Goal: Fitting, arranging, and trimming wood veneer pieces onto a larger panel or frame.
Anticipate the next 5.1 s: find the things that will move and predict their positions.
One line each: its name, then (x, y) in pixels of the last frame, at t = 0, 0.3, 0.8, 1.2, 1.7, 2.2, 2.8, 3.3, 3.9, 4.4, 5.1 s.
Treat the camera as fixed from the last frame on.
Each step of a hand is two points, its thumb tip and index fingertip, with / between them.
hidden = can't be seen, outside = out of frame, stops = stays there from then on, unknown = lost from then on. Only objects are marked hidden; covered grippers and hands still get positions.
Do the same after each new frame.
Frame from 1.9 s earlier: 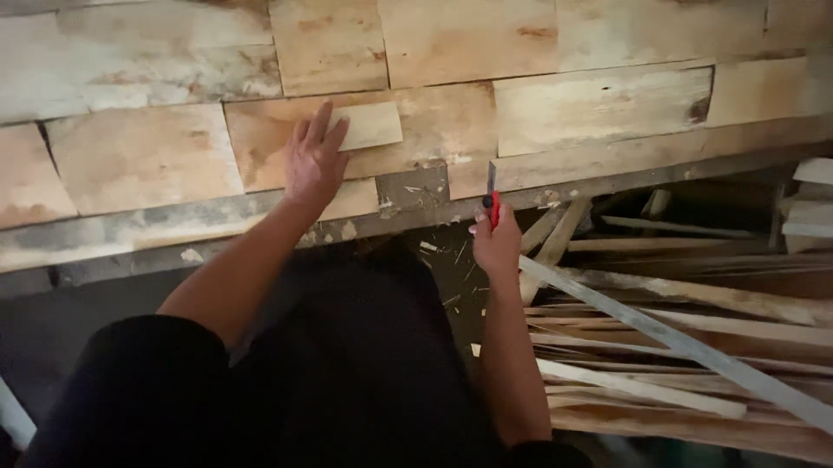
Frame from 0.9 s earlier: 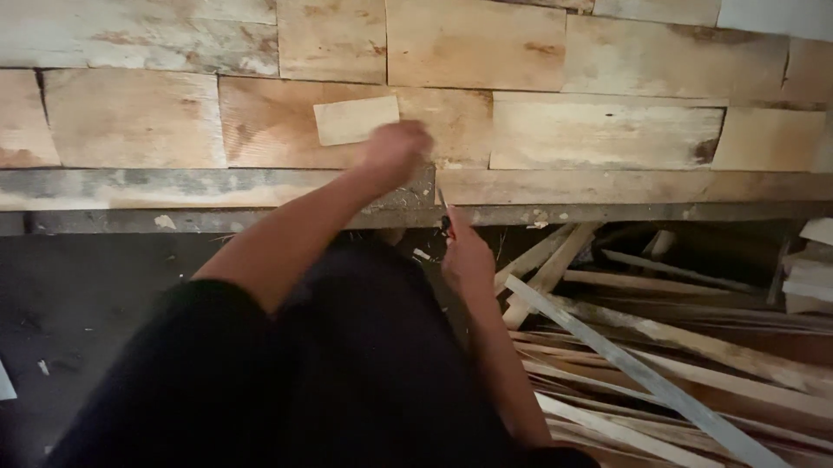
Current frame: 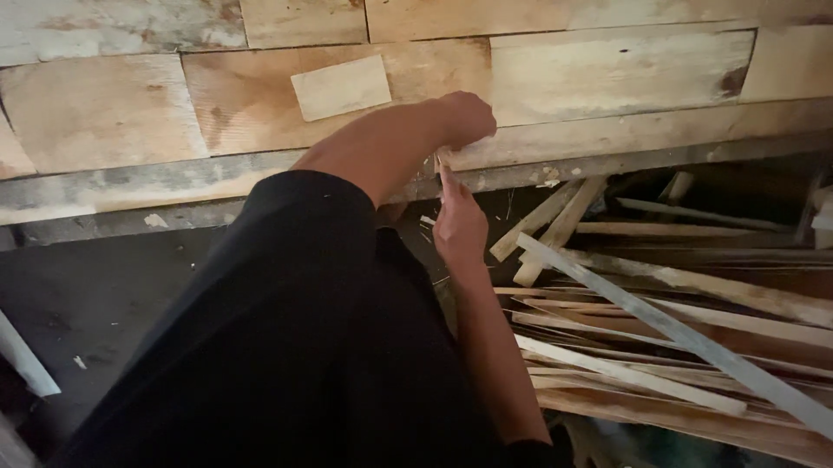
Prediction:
red utility knife: (442, 179) (443, 178) (438, 182) (436, 184) (439, 188) (440, 188) (435, 185) (432, 183) (434, 187) (439, 193) (453, 207)
right hand: (445, 201)/(446, 161) (448, 207)/(445, 162) (445, 208)/(442, 163) (443, 213)/(439, 168) (441, 211)/(442, 173) (448, 224)/(440, 179) (439, 198)/(435, 159) (439, 205)/(435, 163) (443, 212)/(436, 174) (449, 210)/(434, 180) (454, 221)/(455, 199)

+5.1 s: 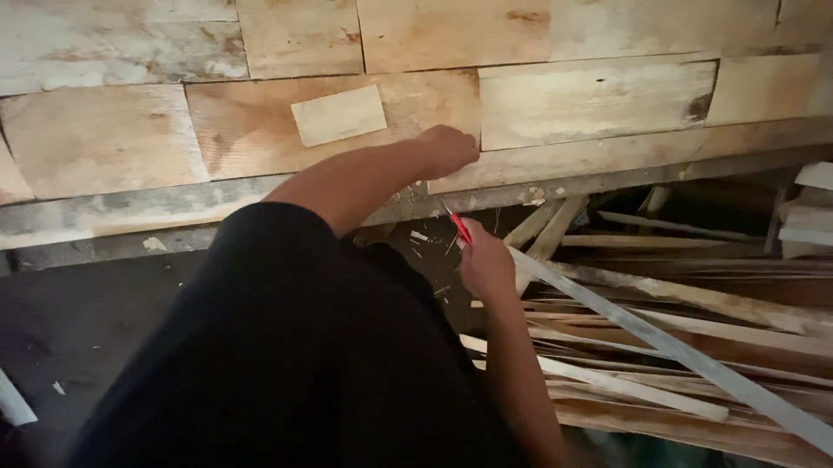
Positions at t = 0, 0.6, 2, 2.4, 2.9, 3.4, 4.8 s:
red utility knife: (461, 226) (438, 213) (438, 201) (431, 200) (432, 194) (442, 204) (440, 191)
left hand: (458, 162)/(462, 161) (438, 182)/(454, 171) (433, 175)/(453, 166) (450, 168)/(456, 164) (453, 173)/(458, 167) (430, 181)/(451, 169) (430, 172)/(441, 166)
right hand: (462, 239)/(462, 218) (442, 225)/(439, 196) (451, 227)/(439, 193) (446, 220)/(431, 188) (450, 202)/(427, 187) (441, 227)/(430, 201) (447, 199)/(427, 184)

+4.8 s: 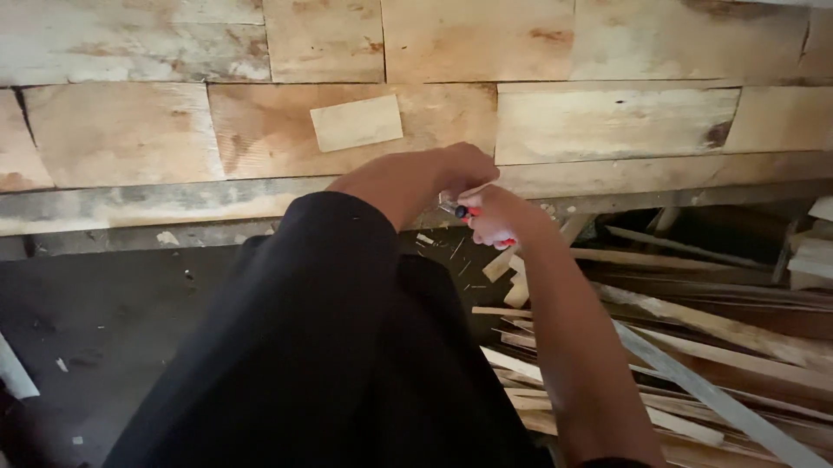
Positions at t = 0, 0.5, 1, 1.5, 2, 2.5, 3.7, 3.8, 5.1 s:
red utility knife: (470, 214) (485, 249) (526, 169) (515, 155) stops
small pale rectangular veneer piece: (357, 124) (357, 124) (357, 124) (357, 124) (357, 124) (357, 124) (391, 186) (395, 203) (398, 201)
left hand: (457, 191)/(468, 186) (454, 200)/(486, 185) (412, 216)/(435, 193) (332, 236)/(340, 219) (327, 241)/(329, 224) (332, 240)/(329, 224) (360, 212)/(356, 154) (366, 224)/(364, 167) (357, 213)/(341, 196)
right hand: (475, 222)/(455, 205) (496, 264)/(486, 229) (525, 192)/(534, 181) (471, 190)/(475, 184) (369, 215)/(370, 209) (418, 214)/(422, 204) (441, 229)/(441, 226) (444, 216)/(446, 208) (434, 205)/(441, 200)

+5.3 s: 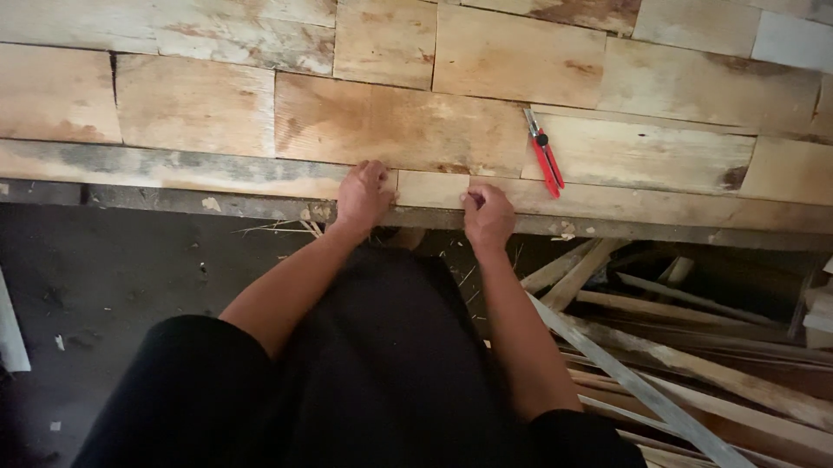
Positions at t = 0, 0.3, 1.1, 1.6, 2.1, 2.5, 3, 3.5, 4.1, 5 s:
red utility knife: (544, 152) (544, 152) (544, 152) (544, 152) (544, 152) (544, 152) (544, 152) (543, 147) (568, 157) (579, 175)
small pale rectangular veneer piece: (432, 190) (431, 190) (431, 187) (431, 190) (430, 192) (430, 189) (435, 189) (374, 202) stops
left hand: (394, 196)/(382, 178) (390, 193)/(381, 176) (392, 193)/(382, 176) (384, 191)/(381, 173) (397, 202)/(385, 175) (398, 207)/(404, 190) (423, 228)/(422, 181) (424, 228)/(419, 180) (419, 213)/(402, 165) (409, 202)/(402, 165)
right hand: (465, 196)/(471, 194) (464, 199)/(471, 188) (461, 201)/(464, 188) (470, 203)/(470, 185) (462, 206)/(464, 179) (460, 205)/(463, 176) (456, 208)/(464, 176) (523, 170)/(536, 149) (555, 168)/(567, 162) (516, 166)/(531, 149)

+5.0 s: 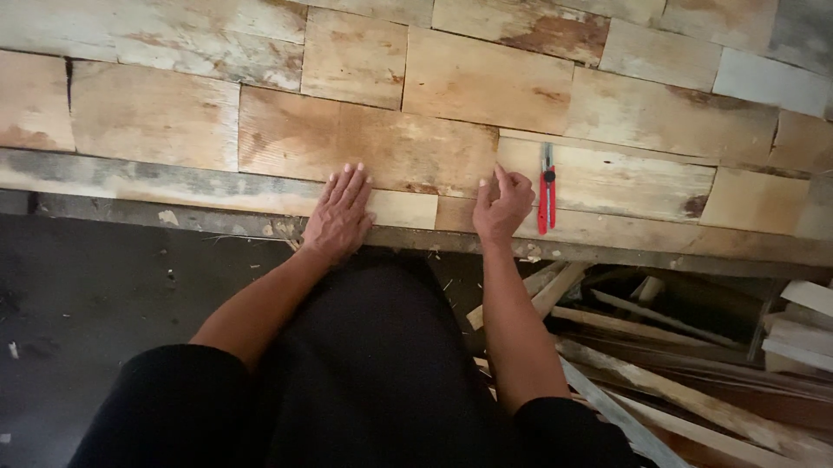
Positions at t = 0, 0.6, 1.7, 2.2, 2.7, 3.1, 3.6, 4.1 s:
left hand: (372, 215)/(366, 178) (372, 216)/(366, 177) (338, 181)/(305, 143) (278, 165)/(257, 127) (239, 161)/(238, 155) (254, 243)/(234, 240) (255, 138)/(230, 91) (253, 140)/(236, 99)
right hand: (483, 182)/(497, 166) (482, 180)/(497, 164) (398, 170)/(423, 124) (404, 172)/(427, 127) stops

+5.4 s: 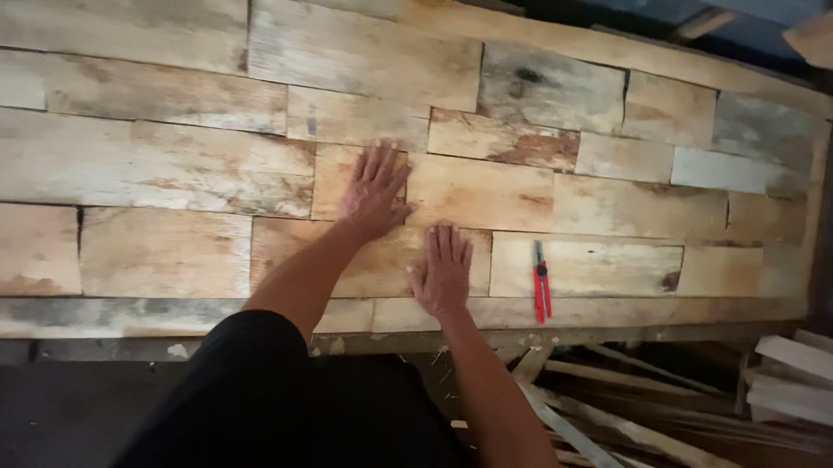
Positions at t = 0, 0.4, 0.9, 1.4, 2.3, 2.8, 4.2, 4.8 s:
left hand: (416, 208)/(409, 163) (412, 210)/(408, 166) (413, 212)/(409, 168) (407, 214)/(405, 169) (410, 216)/(406, 171) (410, 216)/(402, 173) (435, 257)/(429, 240) (414, 330)/(417, 314)
right hand: (410, 267)/(434, 228) (408, 268)/(432, 228) (490, 201)/(530, 181) (496, 198)/(533, 181) (550, 179)/(557, 184) (548, 179)/(553, 176) (507, 308)/(519, 294) (540, 297)/(550, 291)

